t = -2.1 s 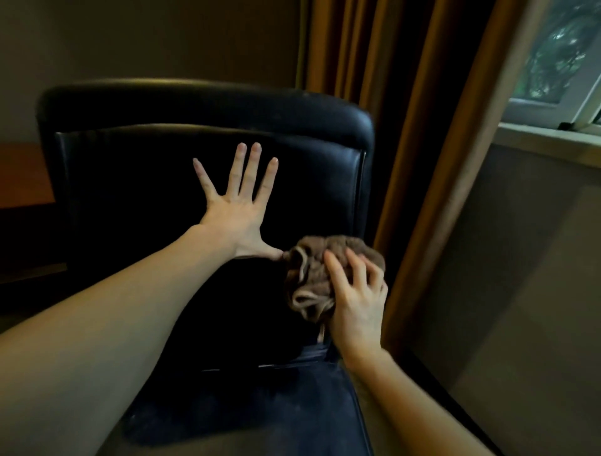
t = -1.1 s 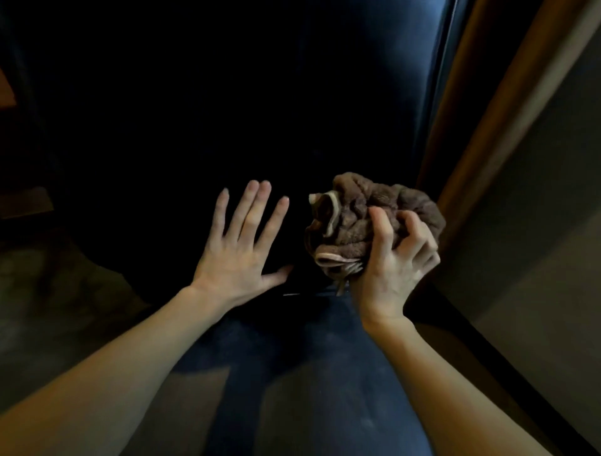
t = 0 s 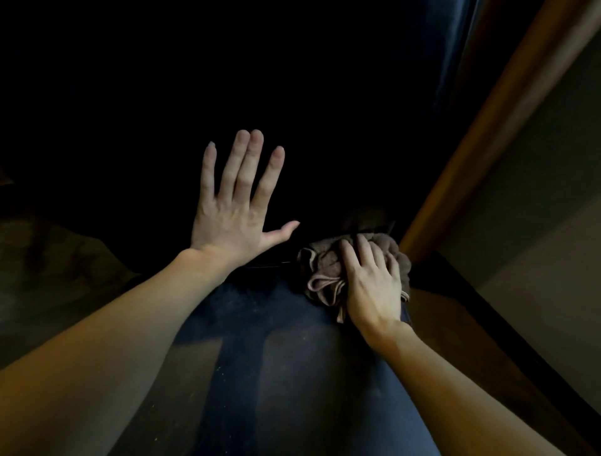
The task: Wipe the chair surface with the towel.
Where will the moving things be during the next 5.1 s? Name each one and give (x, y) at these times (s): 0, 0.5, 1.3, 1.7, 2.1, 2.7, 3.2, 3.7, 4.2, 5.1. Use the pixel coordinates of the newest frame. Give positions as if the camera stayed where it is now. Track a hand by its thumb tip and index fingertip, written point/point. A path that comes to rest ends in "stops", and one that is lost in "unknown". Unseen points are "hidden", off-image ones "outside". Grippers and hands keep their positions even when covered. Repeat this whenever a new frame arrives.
brown towel: (351, 270) (349, 269) (216, 281) (124, 305) (163, 297) (249, 276) (222, 268) outside outside outside
left hand: (295, 217)/(273, 146) (296, 216)/(274, 145) (103, 233)/(100, 186) (70, 253)/(55, 205) (72, 256)/(59, 201) (75, 262)/(65, 206) (65, 271)/(62, 205) outside outside outside
right hand: (354, 271)/(348, 237) (354, 271)/(349, 243) (203, 266)/(205, 258) (78, 314)/(84, 273) (150, 295)/(144, 272) (263, 273)/(254, 235) (208, 276)/(202, 257) outside outside outside

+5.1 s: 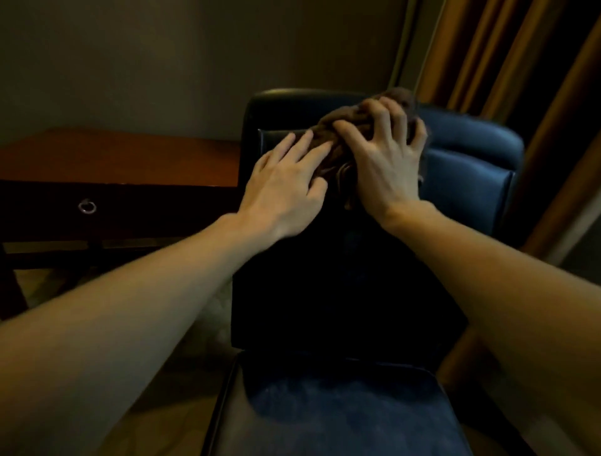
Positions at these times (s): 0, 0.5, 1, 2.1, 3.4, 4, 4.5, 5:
brown towel: (364, 143) (344, 277) (278, 368) (250, 454) (283, 387) (309, 375) outside outside
left hand: (321, 170)/(329, 138) (321, 312)/(321, 273) (255, 378)/(265, 350) outside (278, 426)/(276, 340) (296, 387)/(301, 350) outside outside
right hand: (344, 158)/(344, 121) (339, 292)/(340, 262) (293, 387)/(288, 343) outside/(247, 449) (286, 407)/(289, 353) (309, 399)/(312, 354) outside/(308, 455) outside

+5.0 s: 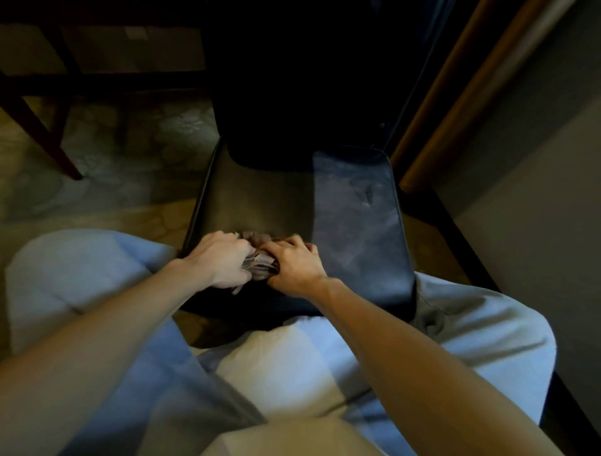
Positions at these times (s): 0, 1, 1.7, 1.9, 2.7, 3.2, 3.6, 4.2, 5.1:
brown towel: (258, 258) (222, 250) (233, 319) (238, 312) (283, 252) (282, 293) (285, 291) (318, 143) (320, 150)
left hand: (252, 273)/(249, 260) (208, 263)/(200, 251) (218, 332)/(216, 334) (220, 321)/(220, 323) (273, 270)/(274, 254) (275, 304)/(273, 284) (275, 301)/(269, 297) (305, 152)/(311, 123) (308, 160)/(309, 150)
right hand: (266, 277)/(259, 248) (230, 261)/(219, 238) (237, 326)/(230, 319) (243, 313)/(237, 307) (288, 268)/(284, 243) (286, 302)/(281, 280) (290, 291)/(284, 284) (325, 161)/(322, 125) (326, 164)/(317, 142)

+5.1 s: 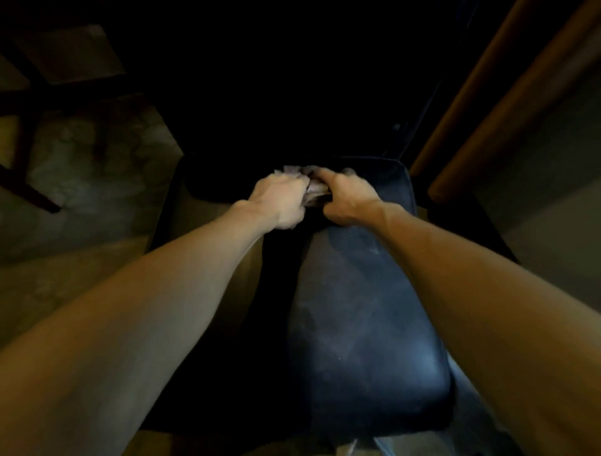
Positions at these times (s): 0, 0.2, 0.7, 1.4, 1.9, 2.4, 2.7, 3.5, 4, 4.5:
brown towel: (314, 188) (315, 235) (309, 352) outside (329, 276) (298, 172) (297, 188) (289, 416) outside (315, 434)
left hand: (297, 205)/(299, 188) (300, 256)/(303, 228) (296, 376)/(301, 325) outside (304, 291)/(308, 231) (276, 191)/(288, 142) (286, 203)/(288, 168) (272, 440)/(286, 383) outside/(281, 445) outside
right hand: (324, 209)/(311, 174) (326, 262)/(311, 218) (328, 389)/(304, 325) outside/(308, 443) (352, 305)/(357, 262) (311, 192)/(316, 152) (313, 207)/(311, 180) (309, 444)/(302, 393) outside/(304, 449) (341, 423)/(335, 419)

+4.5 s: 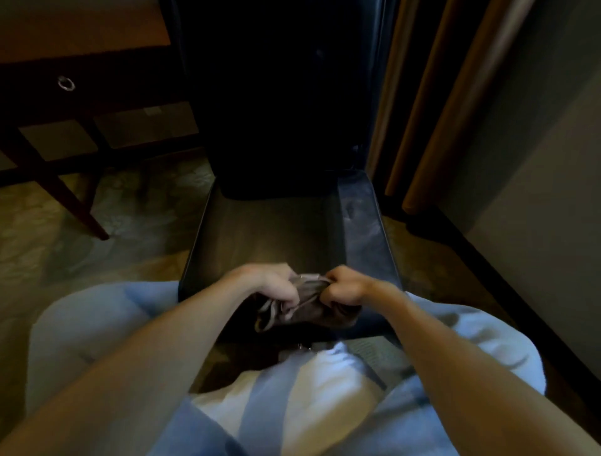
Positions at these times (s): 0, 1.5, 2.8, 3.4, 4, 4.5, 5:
brown towel: (308, 301) (343, 243) (351, 263) (357, 171) (363, 182) (376, 251) (381, 304)
left hand: (284, 309)/(289, 311) (330, 251)/(337, 236) (337, 272)/(339, 263) (341, 179)/(345, 157) (348, 191)/(357, 176) (362, 256)/(369, 238) (367, 306)/(379, 287)
right hand: (325, 301)/(321, 300) (352, 258)/(344, 236) (366, 275)/(364, 266) (370, 181)/(364, 160) (371, 189)/(364, 176) (387, 265)/(376, 244) (392, 318)/(385, 289)

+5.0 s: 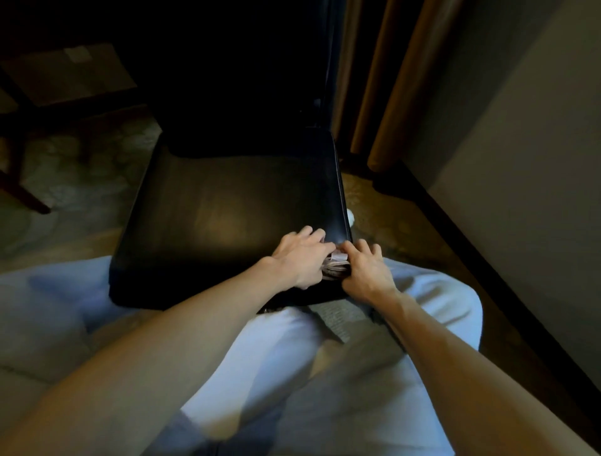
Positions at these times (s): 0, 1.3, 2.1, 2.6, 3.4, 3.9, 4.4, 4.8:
brown towel: (335, 263) (253, 269) (344, 259) (266, 259) (258, 242) (168, 275) (235, 217) (203, 243)
left hand: (320, 267)/(333, 246) (234, 270)/(257, 255) (322, 257)/(347, 244) (247, 254)/(268, 249) (230, 244)/(262, 224) (144, 272)/(173, 263) (213, 223)/(236, 197) (186, 247)/(192, 247)
right hand: (346, 277)/(340, 248) (247, 295)/(273, 269) (344, 288)/(362, 262) (252, 277)/(280, 271) (260, 268)/(279, 247) (155, 295)/(187, 281) (244, 239)/(252, 210) (212, 245)/(217, 238)

